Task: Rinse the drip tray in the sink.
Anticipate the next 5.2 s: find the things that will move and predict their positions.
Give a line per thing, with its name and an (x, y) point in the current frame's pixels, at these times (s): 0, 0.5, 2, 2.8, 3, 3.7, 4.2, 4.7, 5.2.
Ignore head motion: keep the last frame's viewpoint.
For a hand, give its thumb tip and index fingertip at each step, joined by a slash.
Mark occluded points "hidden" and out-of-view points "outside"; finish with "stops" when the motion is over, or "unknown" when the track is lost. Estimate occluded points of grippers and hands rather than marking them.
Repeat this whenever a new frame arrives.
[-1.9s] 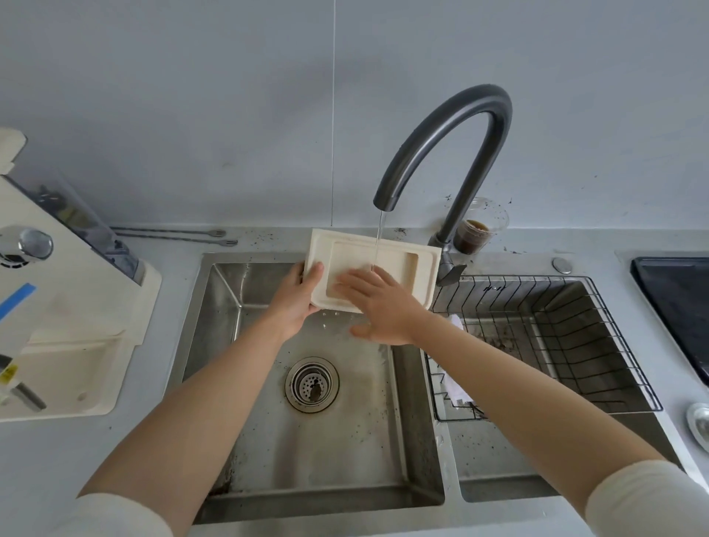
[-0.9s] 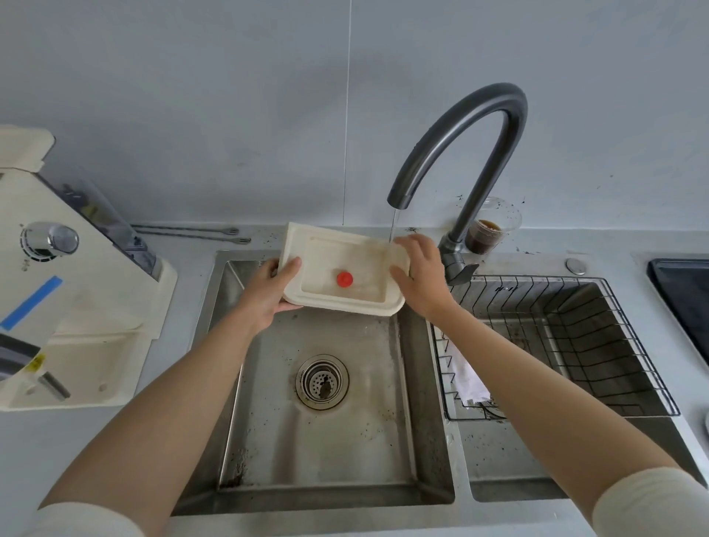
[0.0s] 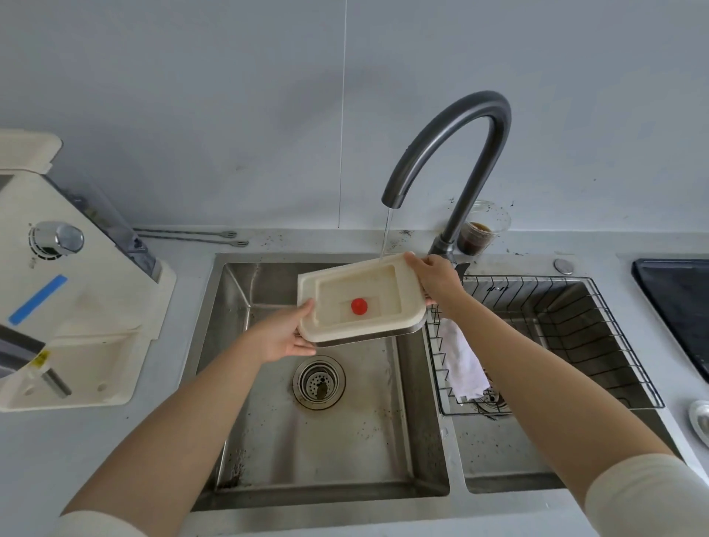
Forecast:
cream drip tray with red float: (361, 300) (368, 309) (385, 253) (403, 257) (397, 257) (360, 255) (338, 260) (339, 253) (320, 280)
left hand: (319, 303)/(320, 315) (325, 305)/(325, 319) (344, 261)/(345, 255) (375, 282)/(366, 271) (366, 283)/(359, 269) (322, 260)/(311, 248) (298, 259)/(287, 237) (311, 261)/(295, 233) (290, 308)/(283, 287)
right hand: (407, 251)/(409, 267) (416, 270)/(418, 286) (448, 206)/(447, 205) (468, 209)/(462, 212) (461, 207)/(457, 211) (426, 226)/(415, 234) (403, 245)/(387, 254) (454, 262)/(447, 264) (476, 236)/(457, 262)

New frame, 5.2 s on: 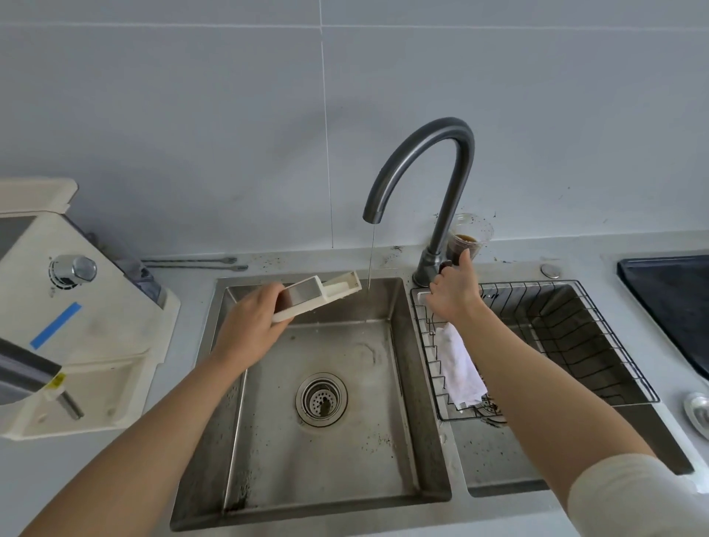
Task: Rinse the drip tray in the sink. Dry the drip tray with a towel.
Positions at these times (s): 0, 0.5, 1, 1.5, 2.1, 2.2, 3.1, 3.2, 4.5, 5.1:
cream drip tray with red float: (314, 296) (316, 302) (325, 322) (330, 328) (340, 336) (344, 335) (354, 314) (350, 310) (313, 300) (337, 306)
white towel: (460, 365) (460, 365) (460, 365) (458, 363) (457, 334) (450, 317) (293, 299) (289, 298) (362, 304) (288, 277)
left hand: (286, 323)/(279, 304) (286, 326)/(282, 308) (293, 325)/(284, 314) (284, 318)/(295, 316) (291, 323)/(302, 322) (298, 325)/(304, 322) (277, 303)/(310, 298) (279, 296)/(309, 292) (271, 301)/(273, 292) (295, 305)/(297, 294)
right hand: (457, 246)/(444, 272) (421, 279)/(426, 282) (459, 290)/(451, 298) (444, 357)/(463, 353) (457, 327)/(459, 321) (448, 308)/(450, 297) (283, 324)/(296, 261) (284, 313)/(291, 262) (377, 311)/(353, 290) (317, 289)/(290, 279)

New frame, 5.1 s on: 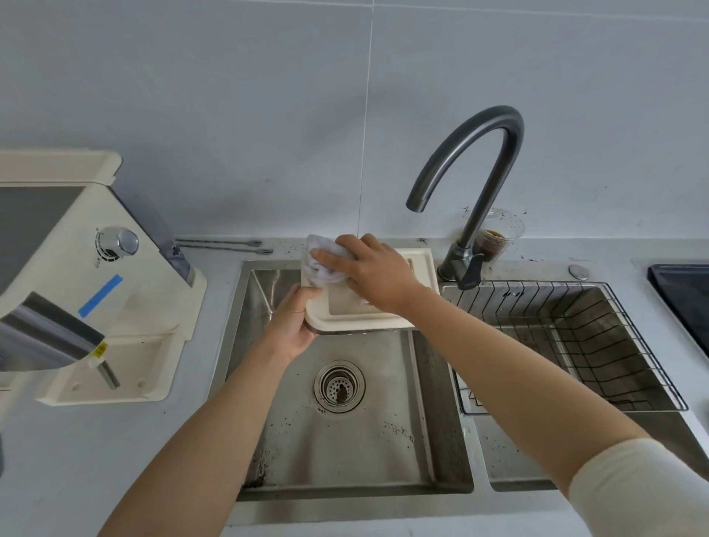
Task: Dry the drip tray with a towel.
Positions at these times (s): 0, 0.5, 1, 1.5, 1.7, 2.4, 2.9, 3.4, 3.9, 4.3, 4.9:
cream drip tray with red float: (369, 293) (345, 279) (364, 290) (371, 289) (364, 285) (361, 282) (372, 284) (364, 275) (345, 270) (346, 270) (341, 277)
white towel: (326, 261) (393, 253) (373, 265) (358, 276) (363, 271) (414, 310) (393, 290) (388, 301) (392, 281) (380, 289) (459, 284)
left hand: (328, 290)/(329, 279) (306, 284)/(305, 266) (318, 279)/(324, 273) (328, 282)/(330, 272) (324, 282)/(320, 273) (324, 283)/(313, 282) (335, 278)/(332, 279) (327, 266)/(323, 265) (313, 268)/(310, 264) (313, 268)/(311, 265) (306, 275)/(305, 268)
right hand: (354, 275)/(324, 264) (404, 265)/(394, 234) (382, 278)/(363, 250) (374, 276)/(348, 270) (378, 277)/(351, 259) (393, 290)/(406, 294) (367, 259)/(373, 268) (375, 290)/(358, 290) (383, 272)/(361, 256) (385, 288)/(360, 270) (453, 269)/(442, 245)

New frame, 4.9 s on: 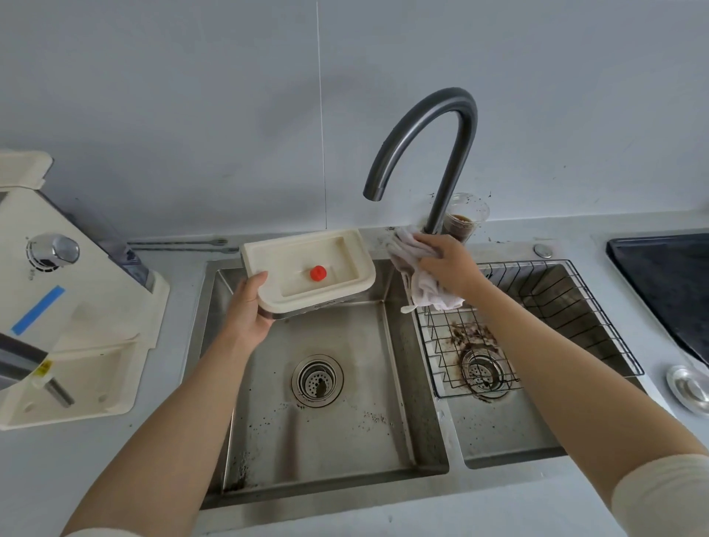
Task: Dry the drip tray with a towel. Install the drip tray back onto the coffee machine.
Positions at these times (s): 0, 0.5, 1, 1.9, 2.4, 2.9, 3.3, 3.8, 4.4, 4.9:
cream drip tray with red float: (308, 271) (326, 241) (331, 253) (316, 278) (325, 292) (322, 306) (322, 313) (241, 367) (61, 513) outside
white towel: (422, 271) (350, 301) (376, 278) (444, 270) (461, 335) (457, 348) stops
left hand: (271, 272)/(270, 265) (301, 259)/(309, 250) (299, 269)/(299, 258) (274, 281)/(277, 272) (280, 304)/(285, 285) (281, 325)/(286, 301) (277, 320)/(280, 307) (169, 378)/(188, 367) outside outside
right hand: (418, 256)/(407, 233) (365, 284)/(355, 281) (405, 255)/(408, 268) (452, 243)/(441, 235) (464, 311)/(458, 306) (462, 351)/(454, 318) (425, 298)/(437, 279) (299, 331)/(276, 326) (123, 488)/(112, 480) (108, 527)/outside

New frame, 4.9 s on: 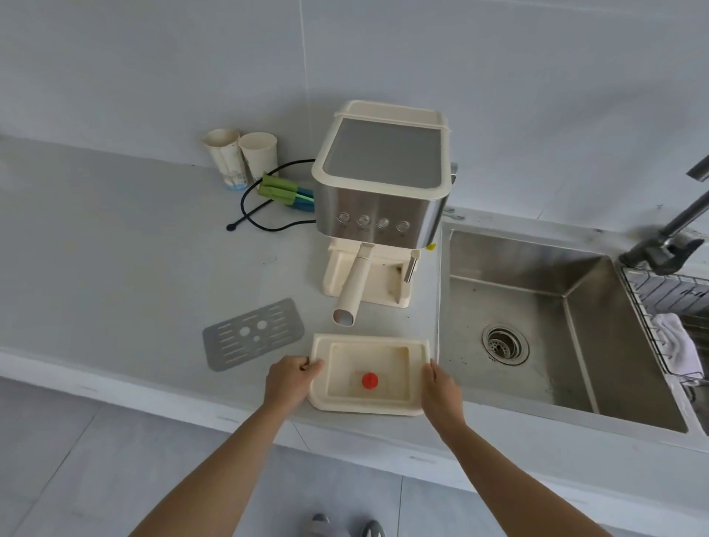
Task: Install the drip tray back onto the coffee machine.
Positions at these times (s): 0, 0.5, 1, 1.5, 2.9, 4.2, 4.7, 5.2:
slotted metal drip grate: (254, 333) (254, 333) (254, 331) (257, 334) (311, 349) (370, 372) stops
left hand: (318, 360)/(303, 380) (320, 359)/(295, 372) (234, 333)/(235, 331) (202, 339)/(212, 328) (260, 345)/(257, 344) (327, 359)/(306, 359) (341, 415)/(323, 371) (336, 412)/(323, 363)
right hand: (430, 369)/(426, 385) (428, 370)/(423, 387) (308, 337)/(317, 318) (293, 316)/(293, 318) (360, 341)/(356, 341) (408, 365)/(434, 363) (388, 411)/(411, 364) (387, 416)/(413, 361)

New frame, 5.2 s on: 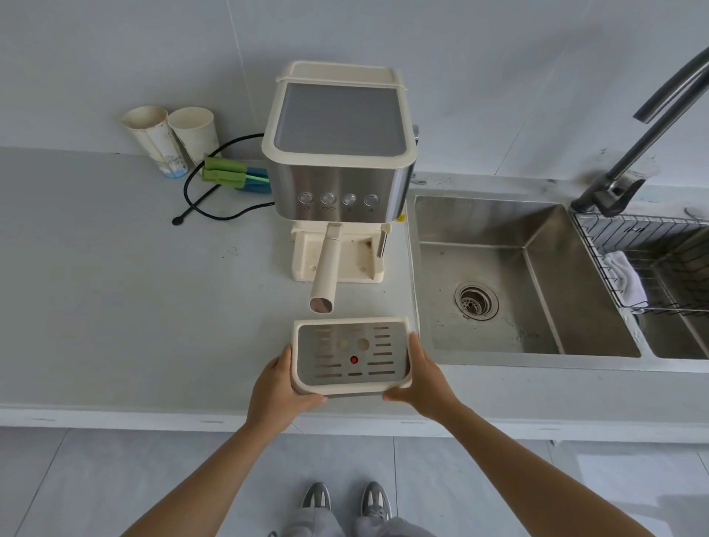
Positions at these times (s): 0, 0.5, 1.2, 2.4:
cream drip tray with red float: (351, 357) (344, 294) (337, 273) (339, 261)
slotted metal drip grate: (351, 353) (344, 291) (336, 269) (340, 257)
left hand: (327, 399)/(305, 353) (316, 330)/(299, 292) (313, 303)/(294, 281) (310, 282)/(286, 260)
right hand: (378, 393)/(396, 335) (368, 329)/(384, 288) (359, 301)/(377, 261) (356, 287)/(383, 243)

